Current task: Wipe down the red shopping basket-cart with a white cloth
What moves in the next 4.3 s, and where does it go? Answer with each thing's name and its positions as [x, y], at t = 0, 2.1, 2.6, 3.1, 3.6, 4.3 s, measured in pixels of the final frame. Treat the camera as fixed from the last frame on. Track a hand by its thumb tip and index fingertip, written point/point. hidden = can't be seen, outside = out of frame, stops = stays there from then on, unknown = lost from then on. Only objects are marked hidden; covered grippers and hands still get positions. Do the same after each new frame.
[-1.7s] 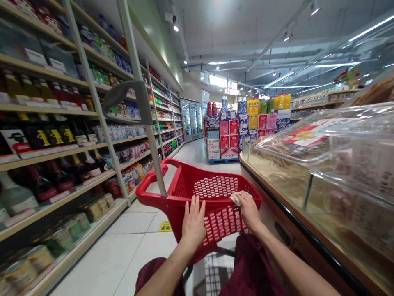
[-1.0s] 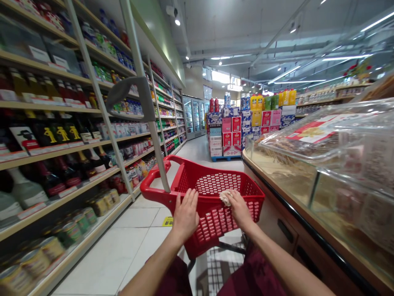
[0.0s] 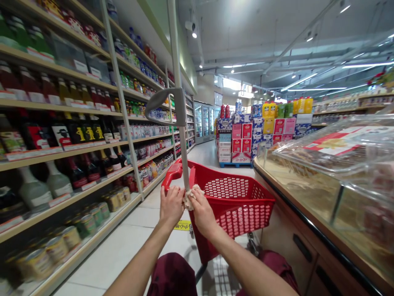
red shopping basket-cart: [222, 207] [210, 201] [206, 204] [210, 201] [207, 201] [213, 200]
white cloth: [190, 198] [232, 184] [224, 186] [231, 189] [222, 186] [189, 186]
left hand: [183, 199]/[185, 190] [207, 192]/[204, 180] [217, 201]/[213, 185] [232, 194]/[232, 180] [217, 192]/[220, 183] [198, 186]/[200, 180]
right hand: [196, 204]/[189, 194] [239, 181]/[232, 183] [230, 190]/[220, 184] [234, 182]/[234, 167] [229, 191]/[228, 177] [238, 191]/[236, 178]

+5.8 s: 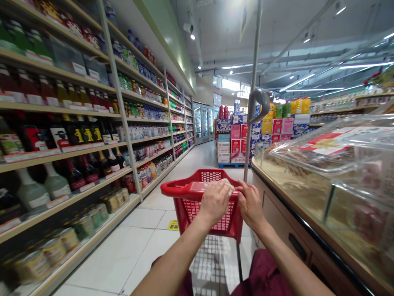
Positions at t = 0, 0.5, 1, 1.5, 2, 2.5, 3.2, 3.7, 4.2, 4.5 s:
white cloth: [227, 188] [226, 192] [202, 190] [184, 187] [177, 188] [196, 187] [199, 186] [186, 187] [202, 189] [191, 189]
left hand: [224, 194]/[228, 186] [222, 193]/[225, 185] [205, 190]/[207, 183] [189, 188]/[191, 182] [183, 186]/[186, 181] [197, 185]/[200, 182] [202, 187]/[205, 182] [193, 187]/[196, 181] [201, 190]/[203, 184] [196, 189]/[198, 183]

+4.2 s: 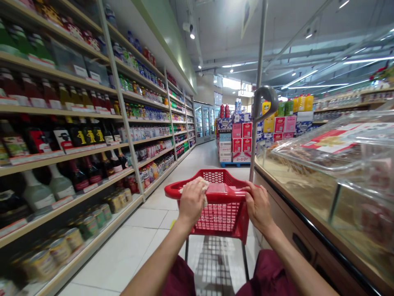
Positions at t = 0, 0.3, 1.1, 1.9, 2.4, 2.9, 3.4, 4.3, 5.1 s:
white cloth: [203, 189] [192, 189] [214, 190] [222, 192] [245, 188] [247, 192] [256, 189] [249, 190] [242, 194]
left hand: [202, 190]/[204, 184] [197, 189]/[199, 182] [215, 190]/[217, 182] [216, 185]/[217, 177] [205, 189]/[206, 184] [208, 191]/[208, 184] stops
right hand: [247, 194]/[244, 182] [247, 194]/[244, 182] [244, 194]/[239, 183] [236, 191]/[234, 177] [246, 184]/[241, 185] [246, 190]/[240, 185] [250, 189]/[244, 184] [244, 187]/[240, 183] [239, 189]/[234, 182]

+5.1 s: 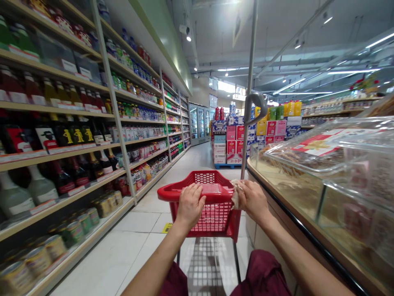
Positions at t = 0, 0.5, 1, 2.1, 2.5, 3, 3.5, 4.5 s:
white cloth: [236, 195] [231, 193] [216, 195] [226, 190] [210, 196] [226, 201] [232, 199] [220, 209]
left hand: [203, 196]/[204, 187] [204, 196]/[204, 187] [206, 196]/[206, 186] [190, 202]/[186, 194] [205, 206]/[203, 194] [216, 214]/[214, 196] [218, 215]/[213, 198] [206, 229]/[203, 207]
right hand: [233, 190]/[229, 183] [231, 191]/[227, 183] [224, 194]/[218, 185] [228, 186]/[223, 180] [211, 193]/[206, 188] [228, 196]/[222, 193] [235, 198]/[232, 195] [230, 204]/[224, 201]

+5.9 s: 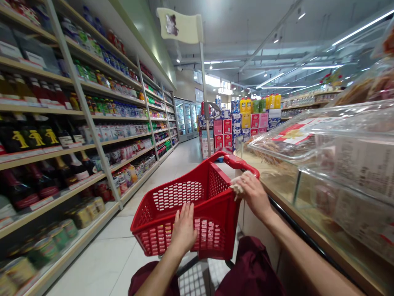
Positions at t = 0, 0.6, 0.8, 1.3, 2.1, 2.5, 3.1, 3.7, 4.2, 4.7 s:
white cloth: [238, 186] [253, 186] [231, 212] [233, 215] [237, 192] [241, 183] [225, 219] [211, 201] [191, 212] [144, 239]
left hand: [192, 230]/[192, 205] [190, 229]/[191, 204] [190, 229]/[192, 205] [192, 228]/[192, 205] [193, 228]/[193, 205] [193, 228]/[192, 205] [192, 229]/[192, 206] [191, 229]/[191, 206] [171, 237]/[171, 214] [123, 259]/[125, 232]
right hand: [241, 188]/[235, 181] [255, 196]/[250, 185] [241, 211]/[233, 202] [241, 213]/[234, 202] [242, 201]/[234, 195] [244, 194]/[238, 185] [233, 216]/[225, 209] [219, 213]/[211, 206] [195, 226]/[187, 222] [144, 256]/[139, 254]

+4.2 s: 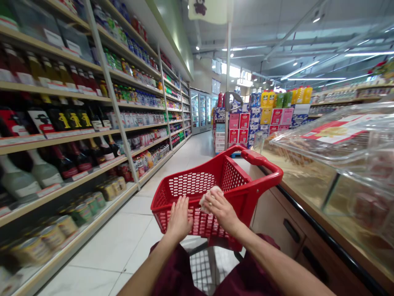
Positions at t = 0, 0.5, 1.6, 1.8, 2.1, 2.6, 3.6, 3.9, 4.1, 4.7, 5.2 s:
white cloth: [207, 201] [163, 217] [201, 207] [216, 219] [223, 207] [238, 216] [235, 187] [258, 174] [250, 178] [258, 173] [243, 183]
left hand: [188, 220]/[188, 200] [146, 231]/[147, 209] [184, 219]/[188, 200] [189, 220]/[193, 199] [196, 219]/[202, 198] [201, 219]/[207, 197] stops
right hand: [211, 214]/[203, 209] [163, 232]/[159, 230] [205, 224]/[199, 217] [213, 229]/[208, 221] [224, 218]/[217, 211] [240, 221]/[233, 213] [242, 185]/[238, 181] [257, 174]/[254, 172] [253, 181]/[251, 174] [254, 179]/[251, 174] [248, 187]/[242, 180]

